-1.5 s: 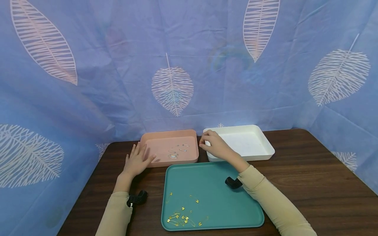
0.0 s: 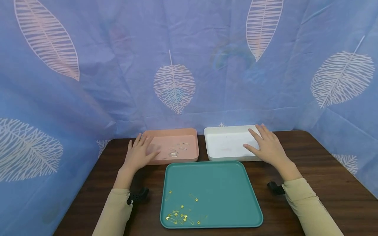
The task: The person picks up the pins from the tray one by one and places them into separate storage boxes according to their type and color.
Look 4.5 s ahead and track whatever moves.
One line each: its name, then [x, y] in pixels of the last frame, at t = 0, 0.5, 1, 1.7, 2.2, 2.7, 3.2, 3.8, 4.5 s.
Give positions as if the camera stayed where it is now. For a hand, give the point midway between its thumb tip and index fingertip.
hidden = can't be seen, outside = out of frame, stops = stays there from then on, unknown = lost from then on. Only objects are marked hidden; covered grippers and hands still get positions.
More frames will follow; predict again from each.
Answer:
small gold safety pin: [169, 193] [169, 193] [169, 193] [170, 192] [171, 192] [175, 192] [176, 192] [178, 190] [191, 174]
left hand: [161, 144] [173, 159] [174, 183] [174, 194] [176, 192] [179, 193] [179, 193] [180, 191] [192, 175]
right hand: [252, 138] [262, 138] unknown

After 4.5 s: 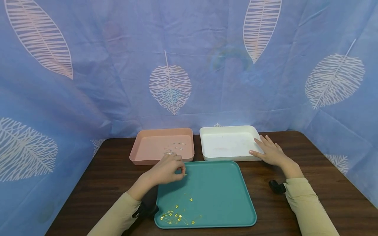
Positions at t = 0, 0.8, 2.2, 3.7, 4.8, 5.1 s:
small gold safety pin: [186, 175] [206, 153] [214, 142] [212, 150] stops
left hand: [187, 175] [207, 154] [218, 142] [196, 159] [192, 195] [190, 198]

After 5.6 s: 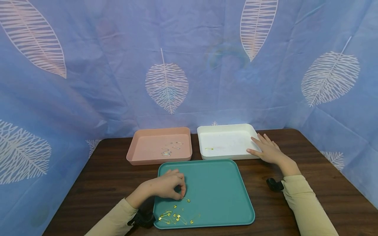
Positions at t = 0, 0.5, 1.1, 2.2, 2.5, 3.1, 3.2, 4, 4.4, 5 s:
gold safety pin: [185, 198] [188, 194] [196, 183] [208, 155] [211, 148] [213, 142] [213, 142] [212, 142] [210, 145] [210, 145]
left hand: [186, 198] [186, 195] [194, 182] [209, 155] [211, 149] [214, 143] [214, 142] [215, 140] [215, 142] [211, 145]

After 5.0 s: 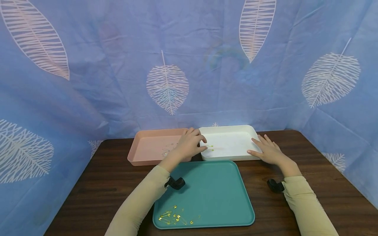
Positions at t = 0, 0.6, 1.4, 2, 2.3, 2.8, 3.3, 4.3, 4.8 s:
gold safety pin: [172, 208] [172, 208] [172, 208] [172, 208] [172, 208] [174, 208] [177, 207] [187, 187] [197, 175]
left hand: [211, 146] [200, 154] [185, 177] [180, 199] [178, 207] [178, 210] [179, 209] [189, 188] [199, 176]

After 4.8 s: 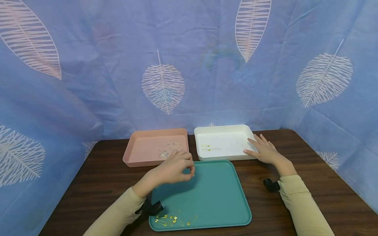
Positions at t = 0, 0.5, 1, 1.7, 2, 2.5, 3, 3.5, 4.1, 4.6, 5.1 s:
gold safety pin: [194, 175] [204, 165] [211, 155] [217, 145] [218, 143] [220, 141] [219, 144] [216, 148] stops
left hand: [196, 177] [206, 166] [213, 154] [221, 145] [222, 143] [223, 141] [223, 142] [222, 142] [217, 144] [203, 146] [190, 155]

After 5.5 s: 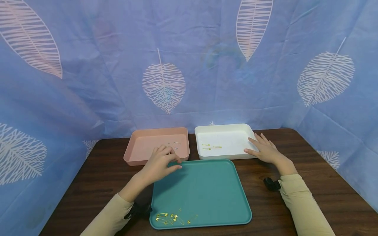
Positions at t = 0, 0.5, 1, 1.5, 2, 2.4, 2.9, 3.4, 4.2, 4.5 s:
gold safety pin: [162, 214] [162, 214] [162, 214] [163, 215] [164, 211] [167, 208] [175, 197] [185, 185] [202, 162] [207, 154]
left hand: [185, 166] [176, 179] [169, 200] [166, 214] [165, 212] [169, 208] [177, 198] [187, 187] [205, 164] [209, 155]

